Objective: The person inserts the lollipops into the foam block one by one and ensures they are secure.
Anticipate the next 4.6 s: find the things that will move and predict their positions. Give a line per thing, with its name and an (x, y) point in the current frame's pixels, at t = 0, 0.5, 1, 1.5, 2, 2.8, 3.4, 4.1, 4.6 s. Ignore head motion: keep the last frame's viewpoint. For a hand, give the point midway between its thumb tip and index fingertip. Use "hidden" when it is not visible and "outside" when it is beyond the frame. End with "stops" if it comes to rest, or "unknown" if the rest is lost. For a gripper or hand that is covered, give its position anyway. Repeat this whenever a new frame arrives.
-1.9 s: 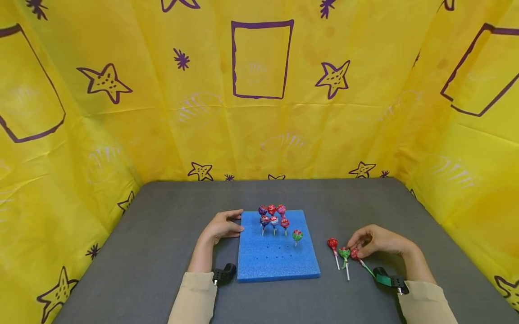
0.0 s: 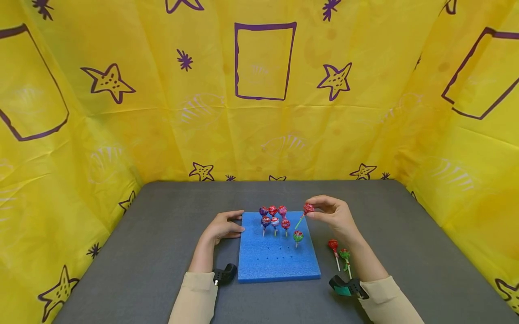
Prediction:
pink-red lollipop with green stick: (308, 209) (292, 218) (286, 230) (284, 232) (284, 237) stops
right hand: (306, 210) (289, 220) (281, 231) (280, 235) (279, 239) (281, 238) (299, 225) (339, 233) (348, 249)

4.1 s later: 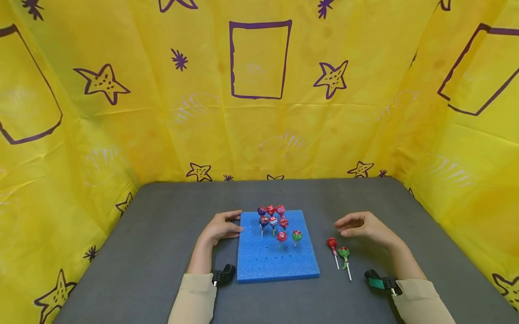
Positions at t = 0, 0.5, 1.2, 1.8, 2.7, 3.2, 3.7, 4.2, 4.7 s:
green lollipop with white stick: (344, 253) (344, 253) (343, 253) (344, 253) (343, 242) (332, 221) (314, 212) (294, 211) (275, 223)
right hand: (337, 231) (346, 247) (345, 254) (343, 256) (343, 243) (331, 224) (312, 214) (291, 213) (270, 226)

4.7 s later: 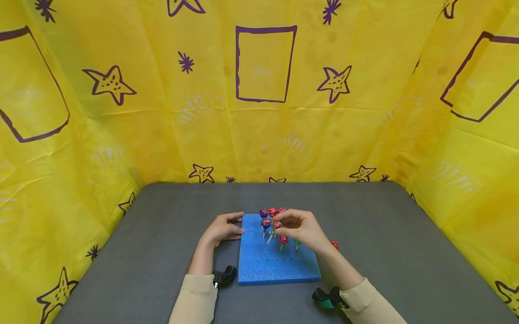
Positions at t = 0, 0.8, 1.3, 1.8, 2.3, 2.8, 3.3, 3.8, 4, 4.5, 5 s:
green lollipop with white stick: (277, 225) (274, 233) stops
right hand: (272, 228) (269, 235) (268, 235) (266, 239) (267, 238) (281, 224) (310, 220) (328, 231) (329, 236) (331, 245) (331, 249)

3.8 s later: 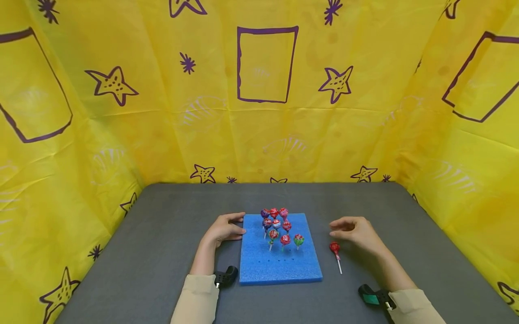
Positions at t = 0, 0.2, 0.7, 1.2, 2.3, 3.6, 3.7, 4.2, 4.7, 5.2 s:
red lollipop with white stick: (335, 248) (335, 248) (334, 247) (334, 248) (331, 245) (314, 235) (312, 236) (309, 242) (305, 246) (303, 248)
right hand: (329, 232) (330, 236) (332, 245) (332, 250) (328, 248) (313, 239) (312, 240) (307, 246) (303, 251) (302, 253)

